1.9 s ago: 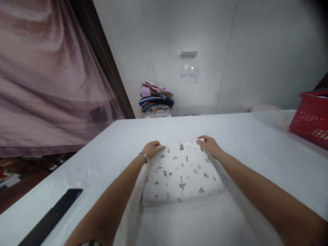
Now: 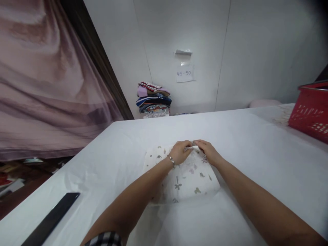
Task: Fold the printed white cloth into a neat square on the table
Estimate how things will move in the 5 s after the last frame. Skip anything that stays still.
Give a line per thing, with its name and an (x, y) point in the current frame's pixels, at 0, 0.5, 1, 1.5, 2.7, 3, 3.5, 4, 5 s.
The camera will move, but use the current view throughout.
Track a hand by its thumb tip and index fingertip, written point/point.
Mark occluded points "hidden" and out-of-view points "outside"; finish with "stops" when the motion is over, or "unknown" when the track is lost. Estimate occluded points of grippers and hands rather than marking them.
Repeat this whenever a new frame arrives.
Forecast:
printed white cloth: (181, 175) (182, 174) (182, 174) (182, 173) (179, 172) (179, 171) (180, 171) (181, 172) (167, 142)
left hand: (192, 150)/(193, 148) (188, 142)/(189, 143) (194, 141)/(193, 141) (183, 149)/(183, 141) (157, 150)/(150, 151) (158, 149)/(152, 151) (157, 149)/(153, 151) (158, 149)/(152, 150) (127, 133)/(131, 114)
right hand: (196, 142)/(193, 145) (198, 141)/(197, 143) (199, 143)/(197, 144) (197, 143)/(197, 145) (198, 141)/(198, 138) (196, 142)/(195, 138) (196, 143)/(195, 139) (194, 145)/(196, 140) (204, 125)/(196, 113)

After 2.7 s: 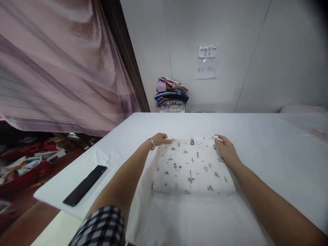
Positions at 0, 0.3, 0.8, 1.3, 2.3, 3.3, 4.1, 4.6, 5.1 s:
printed white cloth: (192, 166) (191, 166) (192, 166) (192, 167) (187, 134) (191, 173) (190, 174) (189, 177) (190, 174)
left hand: (172, 143)/(166, 143) (173, 141)/(167, 143) (172, 142)/(167, 143) (173, 142)/(166, 142) (154, 121)/(157, 105) (159, 197)/(170, 188) (156, 197)/(167, 190) (161, 199)/(164, 190) (179, 197)/(180, 177)
right hand: (215, 140)/(215, 137) (212, 141)/(211, 137) (212, 142)/(210, 138) (209, 143)/(212, 139) (228, 122)/(219, 109) (231, 202)/(219, 188) (232, 205)/(219, 193) (231, 209)/(219, 195) (207, 207)/(202, 178)

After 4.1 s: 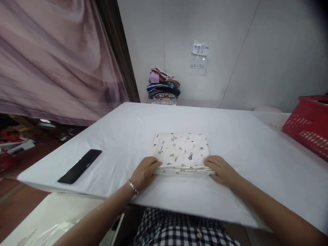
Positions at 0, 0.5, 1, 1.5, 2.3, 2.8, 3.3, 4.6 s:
printed white cloth: (181, 152) (181, 154) (181, 153) (184, 155) (188, 158) (185, 159) stops
left hand: (153, 171)/(163, 164) (158, 170)/(161, 164) (172, 169)/(173, 156) (179, 162)/(177, 149) (162, 144)/(165, 143) (158, 152)/(160, 150) (158, 155)/(155, 147) (151, 164)/(154, 163)
right hand: (211, 172)/(203, 165) (211, 173)/(203, 164) (193, 175)/(190, 156) (190, 152)/(194, 142) (206, 151)/(211, 144) (204, 152)/(210, 145) (207, 160)/(212, 148) (164, 164)/(159, 166)

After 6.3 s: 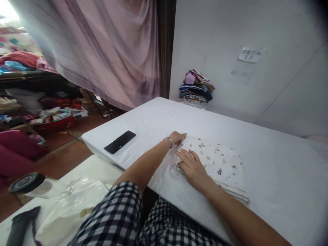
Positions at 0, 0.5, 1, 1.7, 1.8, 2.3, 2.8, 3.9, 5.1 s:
left hand: (187, 135)/(183, 140) (187, 138)/(183, 139) (187, 137)/(184, 138) (182, 152)/(178, 154) (181, 155)/(177, 157) (179, 153)/(175, 156) (175, 170)/(177, 169) (187, 173)/(189, 170) (198, 173)/(199, 173)
right hand: (184, 164)/(180, 166) (181, 170)/(176, 172) (179, 171)/(175, 174) (178, 171)/(174, 171) (178, 171)/(175, 172) (195, 177)/(188, 170) (206, 183)/(201, 172) (206, 171)/(203, 173) (212, 174)/(206, 170)

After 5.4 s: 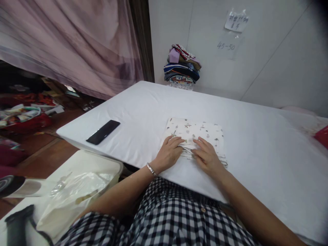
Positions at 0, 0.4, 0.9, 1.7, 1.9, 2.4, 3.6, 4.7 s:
printed white cloth: (195, 140) (195, 140) (194, 140) (195, 141) (194, 141) (194, 141) (193, 140) (195, 125)
left hand: (182, 151)/(183, 152) (181, 150)/(183, 152) (181, 151)/(182, 152) (173, 154)/(175, 154) (171, 155)/(173, 155) (172, 148)/(173, 146) (165, 134)/(163, 131) (176, 116)/(170, 114)
right hand: (197, 155)/(192, 153) (193, 154)/(189, 151) (199, 155)/(197, 155) (200, 159)/(196, 158) (201, 162)/(196, 159) (216, 159)/(212, 154) (227, 147)/(227, 142) (221, 127)/(226, 124)

